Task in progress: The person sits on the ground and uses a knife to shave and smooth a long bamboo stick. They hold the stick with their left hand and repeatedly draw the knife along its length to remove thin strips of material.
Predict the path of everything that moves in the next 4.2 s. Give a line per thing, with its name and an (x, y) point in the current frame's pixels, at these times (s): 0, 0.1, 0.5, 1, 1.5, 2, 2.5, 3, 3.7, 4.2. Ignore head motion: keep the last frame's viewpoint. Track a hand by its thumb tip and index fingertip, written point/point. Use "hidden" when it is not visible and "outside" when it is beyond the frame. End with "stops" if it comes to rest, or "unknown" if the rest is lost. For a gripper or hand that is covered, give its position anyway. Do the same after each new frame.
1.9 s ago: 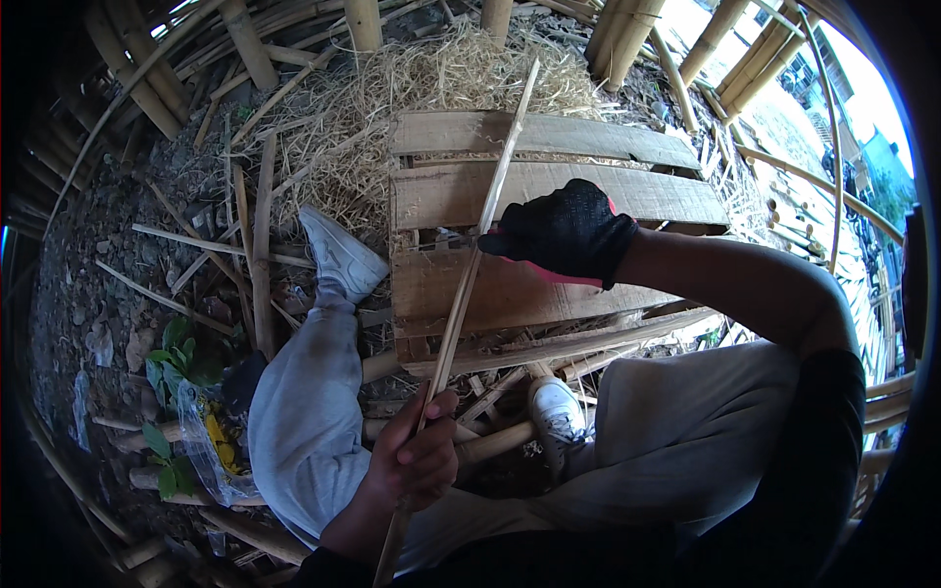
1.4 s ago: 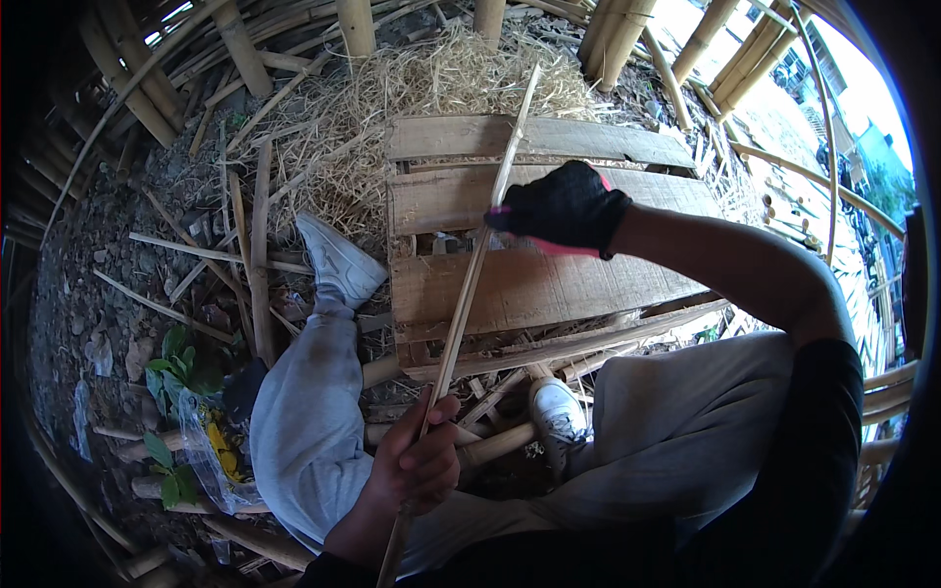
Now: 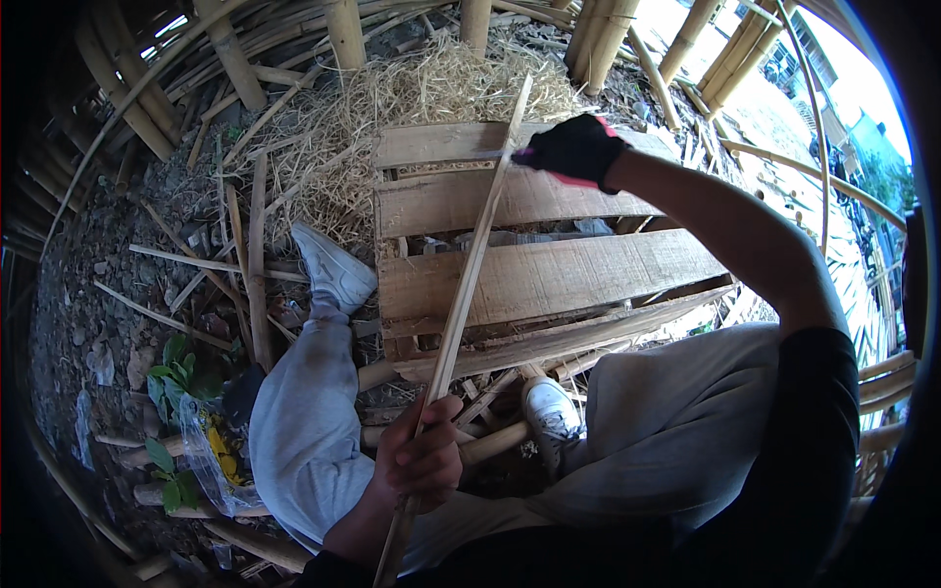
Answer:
long bamboo stick: (463, 300) (473, 299) (466, 301) (463, 301) (464, 301) (461, 300) (468, 301) (474, 303) (443, 275) (386, 273)
pink-handled knife: (518, 151) (545, 135) (527, 171) (503, 202) (536, 148) (504, 199) (524, 151) (529, 154) (607, 73) (496, 135)
left hand: (424, 394)/(422, 416) (428, 395)/(427, 417) (427, 394)/(424, 415) (423, 398)/(425, 422) (421, 394)/(421, 418) (423, 393)/(425, 417) (425, 392)/(429, 414) (432, 398)/(435, 422) (396, 400)/(400, 429) (357, 391)/(363, 417)
right hand: (518, 173)/(543, 171) (532, 151)/(557, 153) (526, 190)/(542, 179) (519, 202)/(541, 196) (527, 171)/(556, 169) (516, 197)/(545, 190) (526, 169)/(558, 163) (538, 174)/(564, 169) (599, 87)/(618, 90) (539, 139)/(504, 123)

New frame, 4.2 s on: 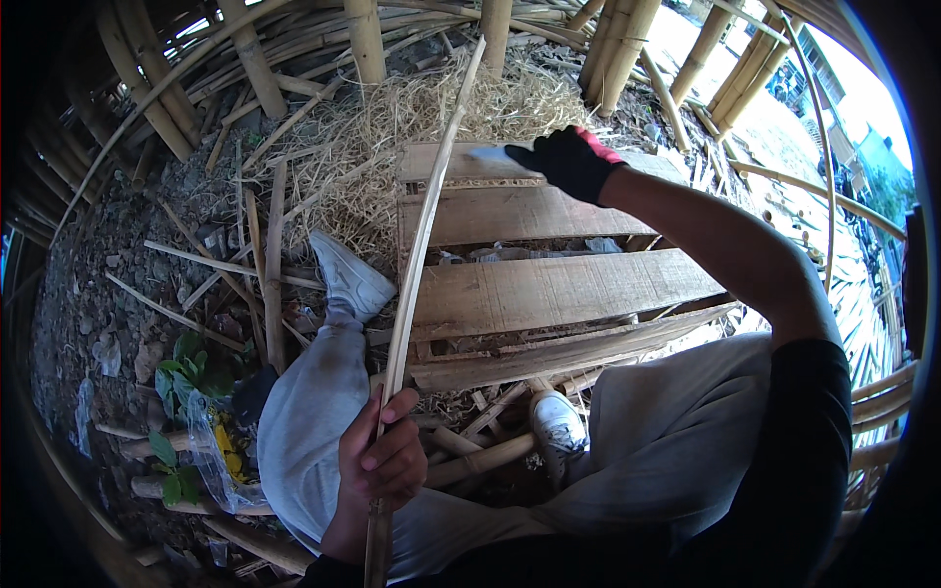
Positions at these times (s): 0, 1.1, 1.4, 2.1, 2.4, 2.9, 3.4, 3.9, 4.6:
long bamboo stick: (410, 279) (439, 278) (435, 280) (435, 280) (436, 274) (468, 270) (471, 273) (432, 272) (447, 290)
pink-handled knife: (515, 154) (555, 190) (575, 204) (567, 139) (541, 188) (546, 189) (546, 189) (546, 189) (546, 181)
left hand: (376, 390)/(382, 415) (393, 384)/(402, 403) (392, 384)/(401, 403) (392, 390)/(399, 411) (385, 396)/(397, 419) (407, 416)/(415, 443) (410, 411)/(424, 430) (385, 395)/(394, 418) (400, 382)/(413, 404)
right hand: (555, 159)/(522, 143) (582, 192)/(554, 174) (605, 192)/(569, 186) (568, 157)/(573, 154) (544, 210)/(563, 193) (515, 131)/(522, 106) (555, 118)/(570, 124) (586, 59)/(597, 94) (546, 193)/(556, 192)

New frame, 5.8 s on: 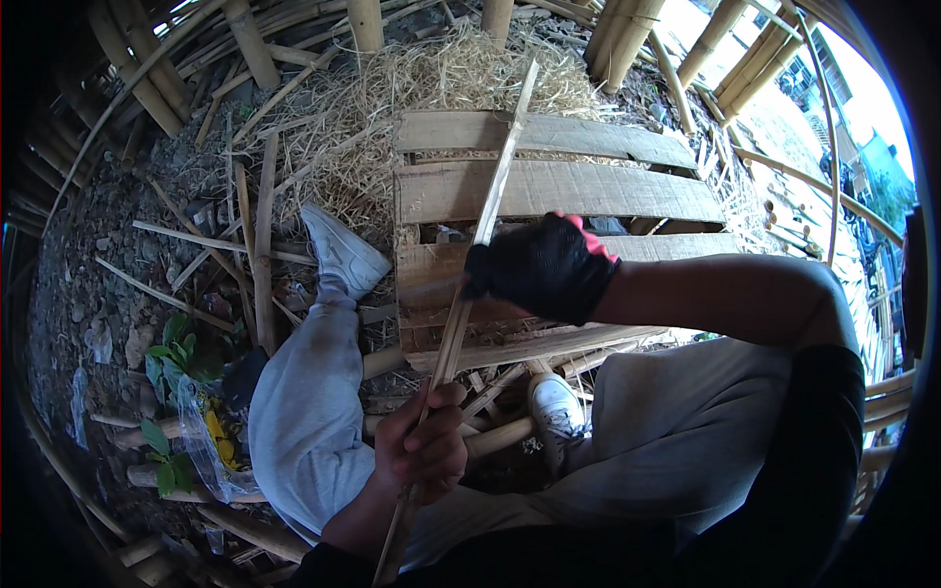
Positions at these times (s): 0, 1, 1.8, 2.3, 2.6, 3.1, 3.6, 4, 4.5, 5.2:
long bamboo stick: (465, 291) (473, 293) (481, 294) (478, 292) (472, 292) (472, 293) (485, 296) (490, 295) (507, 303) (444, 292)
pink-handled knife: (470, 279) (502, 228) (554, 141) (506, 242) (505, 228) (517, 194) (546, 157) (561, 136) (610, 119) (476, 243)
left hand: (421, 385)/(431, 404) (427, 385)/(436, 405) (431, 384)/(441, 406) (427, 386)/(434, 408) (425, 383)/(429, 406) (428, 384)/(434, 405) (432, 386)/(438, 410) (437, 384)/(444, 408) (445, 390)/(461, 415) (409, 373)/(439, 375)
right hand: (482, 306)/(479, 298) (520, 248)/(526, 238) (547, 164)/(559, 159) (517, 240)/(529, 226) (518, 228)/(532, 214) (530, 200)/(544, 194) (540, 180)/(558, 169) (558, 150)/(579, 146) (604, 126)/(619, 128) (481, 255)/(490, 241)

